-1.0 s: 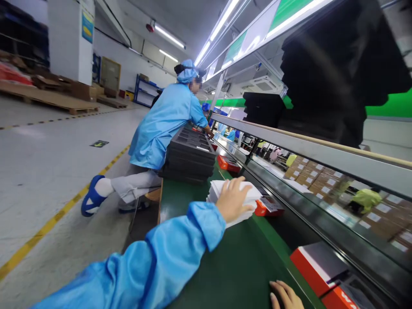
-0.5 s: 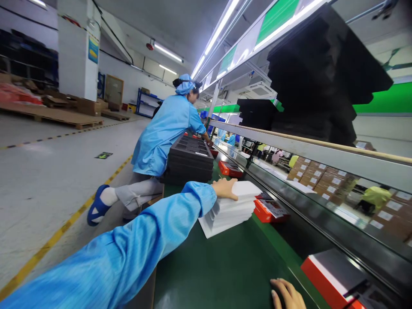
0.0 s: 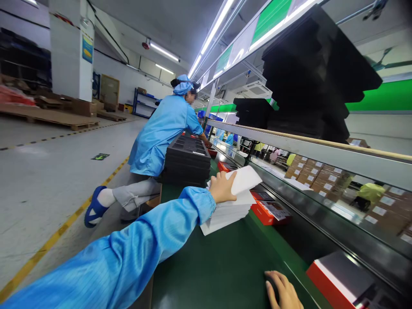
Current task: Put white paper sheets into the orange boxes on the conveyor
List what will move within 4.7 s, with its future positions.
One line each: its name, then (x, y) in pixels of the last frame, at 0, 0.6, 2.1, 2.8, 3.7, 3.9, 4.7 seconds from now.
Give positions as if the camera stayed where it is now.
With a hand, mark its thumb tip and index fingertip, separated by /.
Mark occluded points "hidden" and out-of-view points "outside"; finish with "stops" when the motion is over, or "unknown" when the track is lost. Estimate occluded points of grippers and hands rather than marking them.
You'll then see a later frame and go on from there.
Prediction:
small bunch of white paper sheets: (239, 180) (275, 254) (266, 261) (260, 266) (267, 262) (266, 267) (266, 256)
single white paper sheet: hidden hidden hidden (296, 242) (294, 230) (297, 233) (337, 263)
left hand: (236, 198)/(237, 172) (268, 289)/(267, 236) (260, 265)/(261, 245) (261, 278)/(260, 253) (268, 291)/(267, 262) (266, 286)/(267, 259) (262, 250)/(261, 241)
right hand: (268, 282)/(263, 274) (276, 262)/(281, 259) (284, 274)/(282, 276) (297, 252)/(309, 252) (288, 235)/(287, 236) (292, 239)/(293, 239) (282, 275)/(276, 275)

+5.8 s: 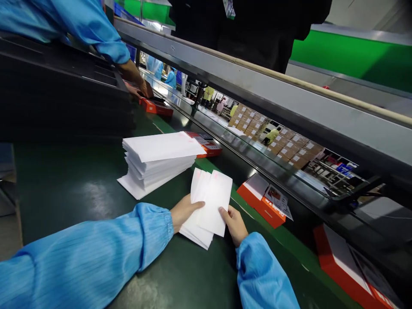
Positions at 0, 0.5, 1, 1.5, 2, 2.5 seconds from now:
left hand: (209, 204)/(207, 197) (216, 214)/(214, 201) (216, 214)/(214, 202) (216, 214)/(214, 201) (216, 214)/(214, 201) (213, 214)/(215, 202)
right hand: (220, 208)/(217, 209) (228, 204)/(226, 210) (228, 204)/(225, 209) (227, 205)/(224, 209) (227, 205)/(223, 208) (226, 206)/(221, 207)

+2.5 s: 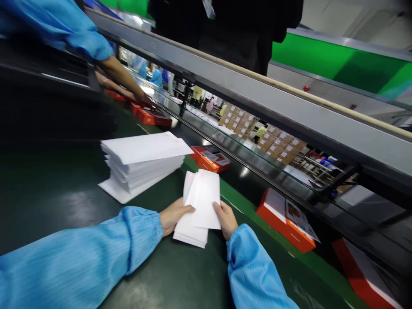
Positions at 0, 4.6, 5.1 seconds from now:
right hand: (214, 203)/(211, 205) outside/(12, 77) unknown

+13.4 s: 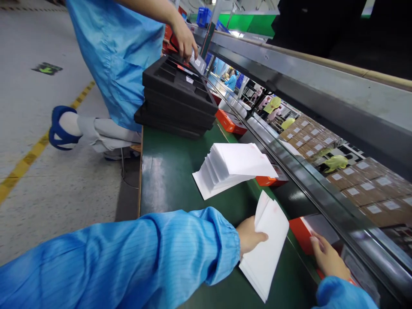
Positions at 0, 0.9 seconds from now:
small bunch of white paper sheets: (266, 245) (274, 235)
single white paper sheet: (320, 230) (342, 254)
left hand: (269, 241)/(270, 225) (265, 230)/(264, 206)
right hand: (312, 237)/(311, 234) (288, 236)/(283, 232)

